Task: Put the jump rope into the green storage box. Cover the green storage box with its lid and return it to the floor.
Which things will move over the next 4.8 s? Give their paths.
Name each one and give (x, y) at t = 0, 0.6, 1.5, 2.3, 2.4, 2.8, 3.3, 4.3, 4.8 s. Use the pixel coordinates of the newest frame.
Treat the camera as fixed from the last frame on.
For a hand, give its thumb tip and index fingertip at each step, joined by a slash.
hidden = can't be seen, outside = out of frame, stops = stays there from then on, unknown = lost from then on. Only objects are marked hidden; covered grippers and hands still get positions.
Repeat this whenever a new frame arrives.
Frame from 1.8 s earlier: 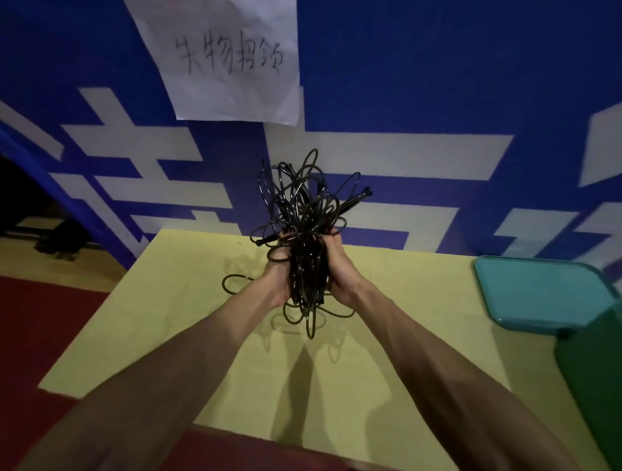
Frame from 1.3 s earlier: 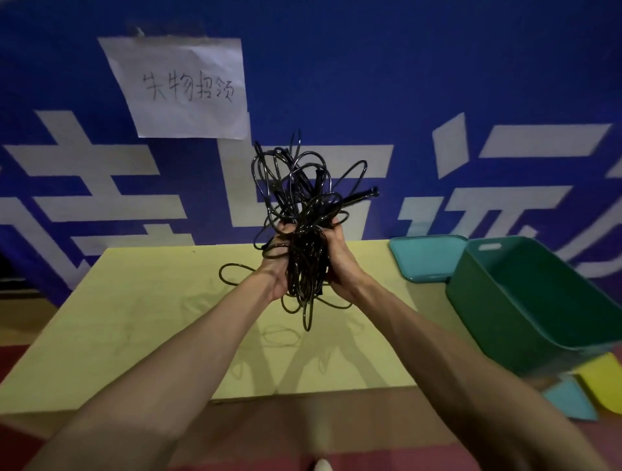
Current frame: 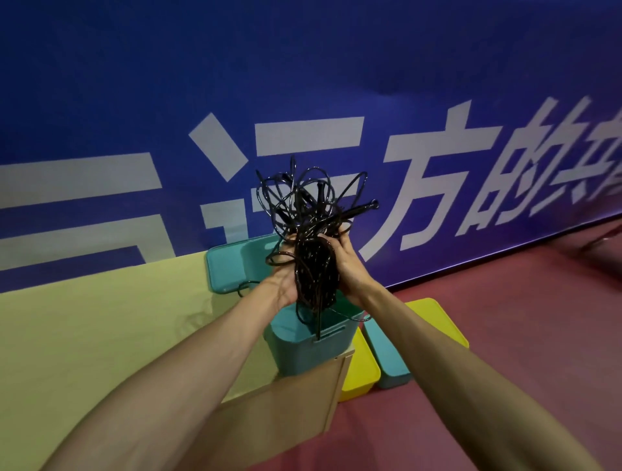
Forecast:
black jump rope bundle: (314, 243) (302, 304) (298, 314) stops
green storage box: (311, 328) (311, 328) (311, 328) (312, 303) (315, 303) (316, 304) (309, 299) (312, 313) (312, 313)
green box lid: (243, 264) (243, 264) (243, 264) (245, 257) (248, 258) (251, 265) (240, 258) (271, 204) (294, 236)
left hand: (312, 244)/(326, 257) (286, 275)/(294, 282) (251, 235)/(261, 230) (210, 257)/(210, 255) (209, 264)/(206, 263) (208, 284)/(203, 283) (207, 266)/(208, 269) (239, 224)/(246, 209) (275, 230)/(253, 225)
right hand: (316, 237)/(320, 225) (306, 264)/(315, 277) (276, 243)/(270, 245) (235, 245)/(239, 249) (234, 245)/(236, 252) (236, 245)/(239, 253) (233, 245)/(236, 246) (310, 173)/(294, 188) (332, 244)/(325, 238)

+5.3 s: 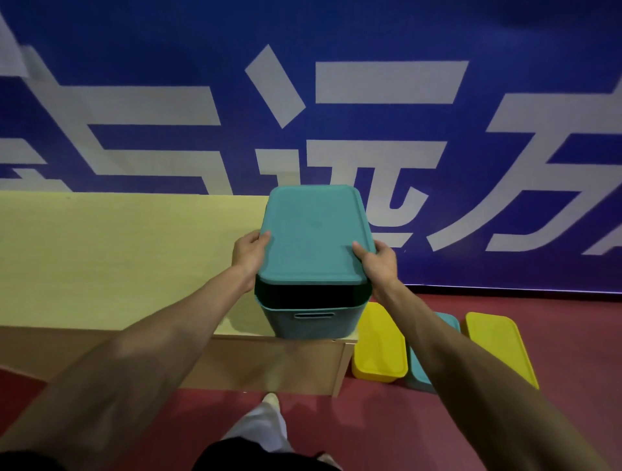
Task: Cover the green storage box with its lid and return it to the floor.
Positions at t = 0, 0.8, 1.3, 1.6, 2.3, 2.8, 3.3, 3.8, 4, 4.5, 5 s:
green storage box: (313, 306) (313, 306) (313, 306) (313, 306) (313, 306) (313, 306) (306, 259) (307, 258) (308, 258) stops
green box lid: (315, 235) (311, 245) (312, 250) (312, 251) (311, 252) (307, 253) (307, 255) (308, 254) (309, 255) stops
left hand: (268, 233)/(272, 235) (261, 257)/(265, 257) (262, 258)/(258, 258) (262, 259)/(260, 263) (272, 232)/(266, 218) (280, 196)/(276, 187) (284, 182)/(288, 194) (285, 181)/(289, 194) (285, 181)/(289, 192) (284, 182)/(287, 190) (287, 184)/(289, 194)
right hand: (353, 242)/(361, 243) (350, 261)/(357, 257) (351, 264)/(357, 262) (351, 265)/(364, 257) (351, 237)/(357, 239) (341, 194)/(348, 204) (344, 185)/(338, 199) stops

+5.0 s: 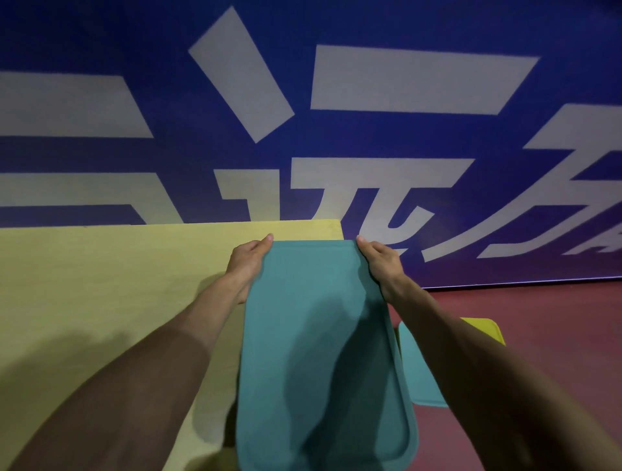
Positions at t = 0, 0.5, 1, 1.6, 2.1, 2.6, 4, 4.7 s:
green storage box: (323, 354) (319, 345) (291, 328) (423, 323) (523, 362) (556, 330) (492, 379) (465, 381)
green box lid: (323, 350) (321, 350) (329, 362) (578, 421) outside outside (560, 352) (529, 354)
left hand: (273, 235)/(277, 248) (271, 239)/(252, 240) (289, 344)/(281, 352) (564, 387)/(526, 382) outside outside (541, 341)/(533, 342) (510, 346)/(499, 350)
right hand: (357, 237)/(354, 253) (359, 268)/(364, 279) (369, 333)/(366, 335) outside/(613, 413) outside outside (573, 341)/(568, 344) (545, 347)/(543, 347)

